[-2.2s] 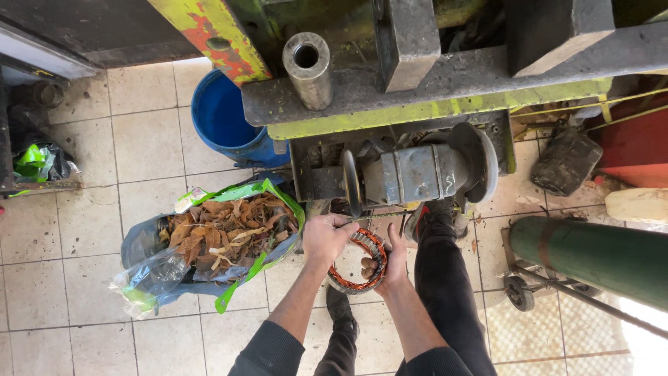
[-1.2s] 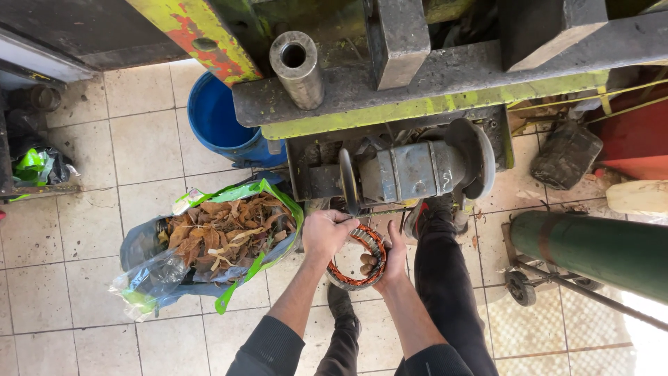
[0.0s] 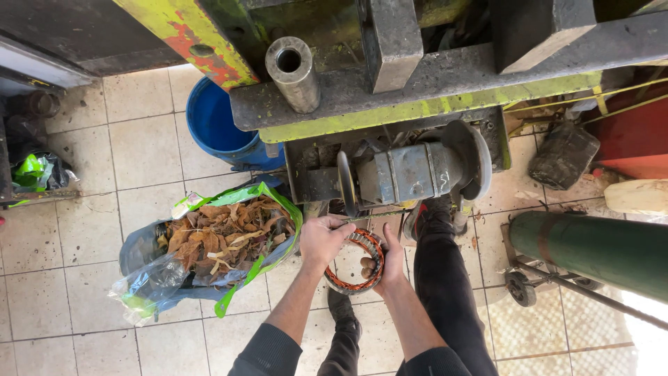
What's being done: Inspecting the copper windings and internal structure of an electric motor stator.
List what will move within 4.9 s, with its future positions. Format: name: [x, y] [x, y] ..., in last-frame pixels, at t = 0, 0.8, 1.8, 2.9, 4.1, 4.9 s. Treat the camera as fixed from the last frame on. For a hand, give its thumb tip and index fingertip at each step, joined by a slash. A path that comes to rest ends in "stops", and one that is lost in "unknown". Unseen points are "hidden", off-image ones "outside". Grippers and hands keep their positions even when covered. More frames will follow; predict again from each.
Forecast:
copper-wound motor stator ring: [354, 261] [367, 256] [369, 255] [369, 257] [337, 267] [335, 260]
left hand: [355, 231]/[347, 229] [359, 225]/[352, 227] [362, 225]/[354, 225] [362, 228]/[354, 229] [326, 256]/[323, 254] [331, 241]/[327, 238]
right hand: [390, 225]/[367, 237] [383, 208]/[378, 228] [384, 207]/[380, 228] [391, 213]/[382, 231] [354, 237]/[360, 240] [356, 231]/[361, 239]

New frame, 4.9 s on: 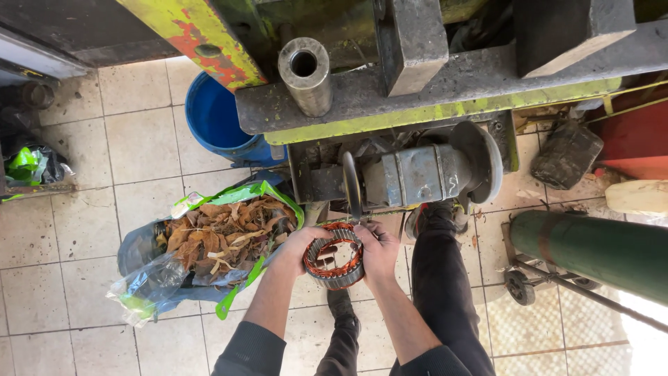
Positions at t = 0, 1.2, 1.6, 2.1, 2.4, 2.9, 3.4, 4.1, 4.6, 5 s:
copper-wound motor stator ring: [335, 256] [346, 278] [343, 273] [333, 263] stops
left hand: [331, 236]/[326, 233] [358, 246]/[355, 239] [364, 237]/[358, 234] [356, 229]/[353, 228] stops
right hand: [357, 227]/[362, 235] [357, 264]/[358, 246] [356, 259]/[356, 245] [346, 250]/[349, 237] stops

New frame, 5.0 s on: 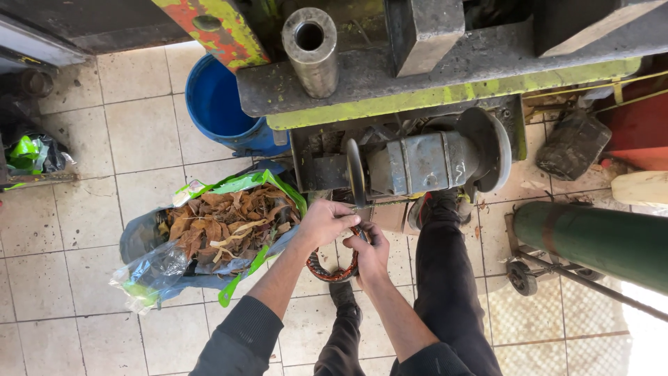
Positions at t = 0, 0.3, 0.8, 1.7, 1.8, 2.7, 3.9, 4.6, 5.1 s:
copper-wound motor stator ring: [335, 253] [337, 259] [345, 265] [343, 252] [339, 250] [338, 245] [338, 246] [380, 241] [383, 239]
left hand: [355, 223]/[355, 217] [354, 225]/[353, 213] [358, 228]/[359, 218] [362, 222]/[360, 218] [361, 221]/[359, 216] [363, 219]/[359, 215] [362, 220]/[358, 215] [376, 217]/[369, 213] [376, 213]/[366, 214]
right hand: [345, 244]/[354, 229] [350, 248]/[355, 232] [353, 253]/[357, 237] [348, 240]/[360, 224] [345, 237]/[361, 222] [341, 235]/[361, 221] [342, 238]/[363, 220] [370, 237]/[386, 216] [372, 233]/[385, 212]

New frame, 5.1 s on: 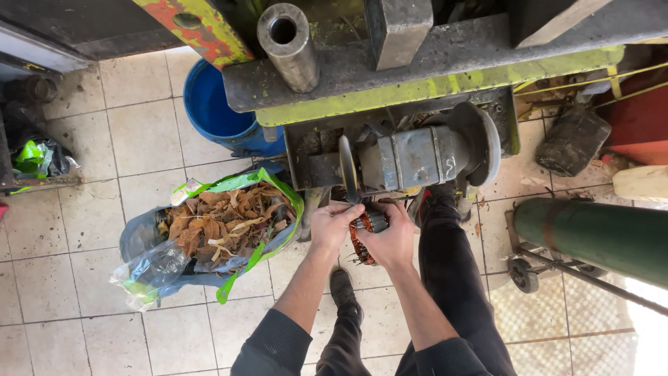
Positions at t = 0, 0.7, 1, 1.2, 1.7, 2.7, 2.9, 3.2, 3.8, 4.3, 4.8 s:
copper-wound motor stator ring: [371, 234] [370, 234] [369, 234] [370, 234] [368, 236] [338, 257] [336, 251] [332, 244] stops
left hand: [364, 208]/[355, 209] [365, 211]/[357, 210] [365, 211]/[357, 211] [364, 212]/[358, 210] [364, 215]/[359, 213] [306, 235]/[323, 237] [309, 229]/[326, 231] [307, 224]/[327, 225] [300, 220]/[322, 221] [296, 220]/[320, 220] [301, 224]/[325, 224]
right hand: [359, 228]/[373, 207] [359, 226]/[375, 209] [359, 225]/[375, 210] [359, 227]/[374, 210] [360, 231]/[376, 211] [368, 232]/[362, 231] [361, 226]/[362, 228] [357, 218]/[358, 219] [353, 215]/[353, 217] [353, 214]/[353, 215] [358, 216]/[358, 216]

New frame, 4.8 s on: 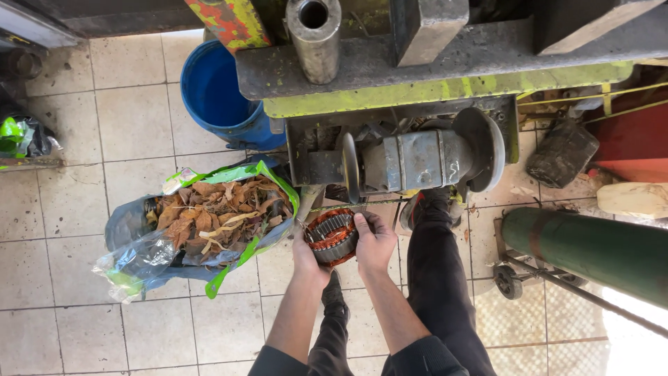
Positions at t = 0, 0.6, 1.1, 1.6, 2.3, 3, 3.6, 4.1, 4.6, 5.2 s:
copper-wound motor stator ring: [332, 237] [330, 231] [334, 230] [333, 228] [334, 243] [352, 254] [339, 245] stops
left hand: [300, 217]/[323, 219] [300, 213]/[314, 221] [308, 207]/[324, 217] [307, 204]/[324, 212] [296, 234]/[321, 235] [327, 248]/[339, 258] [326, 259]/[322, 248] [321, 256]/[324, 249] [320, 256]/[323, 248] [322, 263]/[326, 256]
right hand: [359, 212]/[359, 212] [353, 213]/[356, 216] [362, 208]/[360, 206] [361, 207]/[358, 207] [365, 219]/[360, 219] [379, 221]/[379, 219] [364, 208]/[366, 209] [361, 211]/[360, 207] [363, 210]/[361, 207] [359, 213]/[357, 211]

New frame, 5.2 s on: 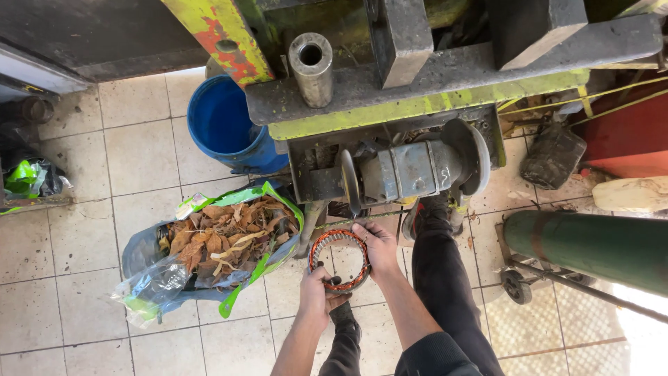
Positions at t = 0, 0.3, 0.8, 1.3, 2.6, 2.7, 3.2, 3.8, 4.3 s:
copper-wound motor stator ring: [340, 261] [333, 275] [332, 281] [335, 273] [342, 272] [342, 272] [335, 258] [342, 264] [337, 252]
left hand: [327, 279]/[331, 272] [321, 295]/[320, 278] [320, 302]/[319, 286] [325, 292]/[323, 280] [326, 286]/[327, 272] [326, 285]/[328, 271] [318, 266]/[322, 258] [321, 248]/[327, 265] [315, 228]/[319, 250]
right hand: [358, 228]/[357, 227] [384, 226]/[396, 210] [383, 225]/[402, 204] [367, 231]/[364, 218] [358, 240]/[358, 231] [358, 240]/[358, 230] [359, 229]/[356, 226] [366, 234]/[370, 232] [362, 230]/[362, 230]

